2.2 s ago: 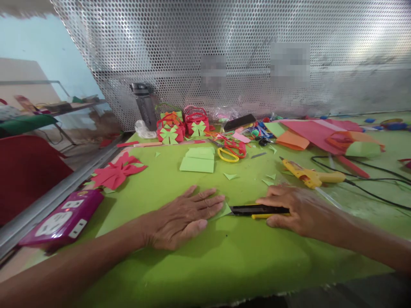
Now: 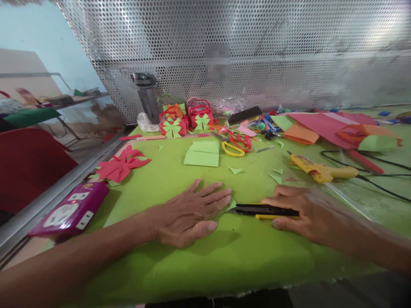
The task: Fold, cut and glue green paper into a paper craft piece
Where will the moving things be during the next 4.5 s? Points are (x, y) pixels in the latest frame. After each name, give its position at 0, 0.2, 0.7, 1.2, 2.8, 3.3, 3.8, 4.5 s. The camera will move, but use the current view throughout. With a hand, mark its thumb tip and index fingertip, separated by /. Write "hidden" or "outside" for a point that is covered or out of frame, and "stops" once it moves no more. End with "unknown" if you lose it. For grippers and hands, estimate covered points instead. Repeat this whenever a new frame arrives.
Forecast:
black and yellow utility knife: (266, 210) (266, 212) (265, 214) (259, 212) (260, 201) (257, 204) (255, 208) (245, 210)
creased green paper strip: (230, 205) (230, 205) (231, 204) (232, 203) (223, 202) stops
right hand: (270, 219)/(259, 205) (272, 220)/(259, 206) (271, 221)/(259, 206) (268, 220)/(262, 212) (269, 208)/(258, 199) unknown

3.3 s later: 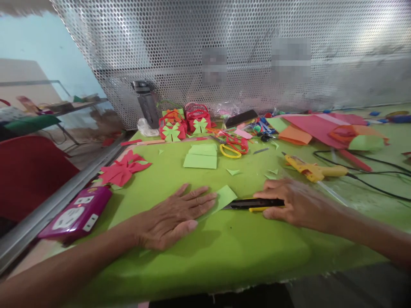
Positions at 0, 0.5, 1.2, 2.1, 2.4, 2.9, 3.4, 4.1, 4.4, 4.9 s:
black and yellow utility knife: (254, 203) (251, 206) (242, 209) (249, 197) (250, 199) (240, 208) (233, 211) (234, 212) (233, 213) (224, 219)
creased green paper strip: (220, 201) (219, 202) (218, 203) (216, 199) (216, 199) (216, 200) (212, 202) (200, 210) stops

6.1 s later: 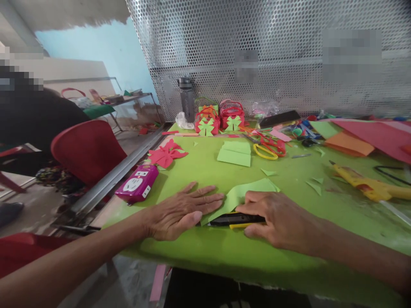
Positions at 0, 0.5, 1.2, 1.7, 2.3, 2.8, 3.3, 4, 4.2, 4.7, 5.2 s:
black and yellow utility knife: (237, 220) (257, 203) (292, 142) (307, 150) stops
creased green paper strip: (235, 196) (244, 183) (247, 167) (238, 175) (239, 170) (225, 154) (240, 187) (245, 203) (248, 202) (258, 200) (257, 200)
flat green paper strip: hidden hidden (258, 168) (258, 168) (258, 168) (258, 168) (235, 169) (241, 174) stops
left hand: (204, 218)/(226, 204) (212, 220)/(230, 196) (206, 172)/(222, 168) (224, 182)/(227, 169) (225, 175)/(228, 163) unknown
right hand: (246, 228)/(245, 224) (268, 213)/(268, 210) (291, 150)/(289, 142) (254, 179)/(252, 172) (256, 177)/(255, 170) (253, 144)/(257, 148) (262, 172)/(263, 179) (272, 210)/(271, 218) (266, 207)/(272, 218) (277, 205)/(282, 213) (281, 199)/(288, 210)

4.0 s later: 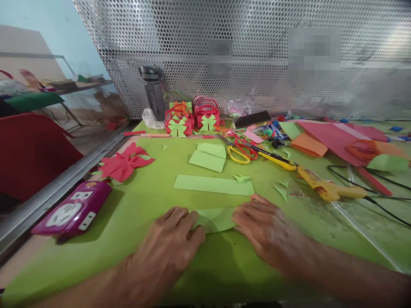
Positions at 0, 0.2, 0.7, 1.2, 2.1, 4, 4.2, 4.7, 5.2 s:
creased green paper strip: (215, 220) (218, 219) (229, 214) (228, 214) (227, 214) (233, 213) (233, 214) (230, 214) (229, 214)
left hand: (191, 232)/(198, 238) (197, 227)/(202, 235) (205, 219)/(208, 230) (211, 214)/(205, 226) (206, 208)/(205, 219) (199, 221)/(215, 226) (202, 219)/(211, 228) (209, 209)/(207, 225) unknown
right hand: (242, 225)/(241, 234) (237, 221)/(242, 233) (248, 217)/(252, 226) (251, 210)/(258, 222) (255, 210)/(261, 222) (261, 220)/(255, 220) (257, 221)/(255, 224) (255, 212)/(259, 223) (256, 211)/(263, 223)

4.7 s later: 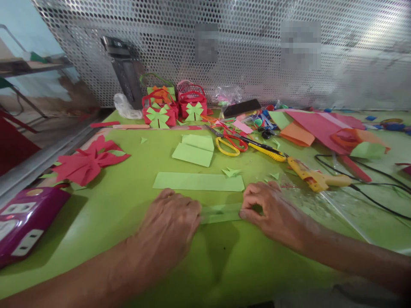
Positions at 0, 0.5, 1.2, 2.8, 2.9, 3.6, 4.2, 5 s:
creased green paper strip: (218, 214) (218, 214) (219, 210) (219, 213) (224, 210) (222, 218) (198, 223) (195, 223)
right hand: (246, 209)/(250, 221) (246, 208)/(254, 221) (246, 208)/(252, 219) (234, 220)/(252, 224) (253, 216)/(270, 223) (236, 216)/(234, 218) (225, 222)/(221, 220) (223, 219)/(227, 223)

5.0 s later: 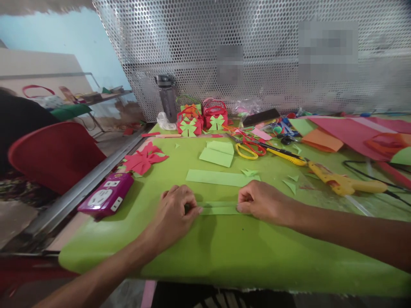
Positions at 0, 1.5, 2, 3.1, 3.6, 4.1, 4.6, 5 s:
creased green paper strip: (218, 208) (218, 209) (218, 209) (223, 207) (216, 210) (237, 207) (235, 209) (246, 205)
right hand: (242, 209)/(245, 212) (241, 209)/(246, 212) (242, 209)/(246, 212) (244, 209)/(242, 202) (245, 208)/(242, 201) (249, 205)/(247, 208) (242, 213)/(248, 212) (273, 210)/(280, 213)

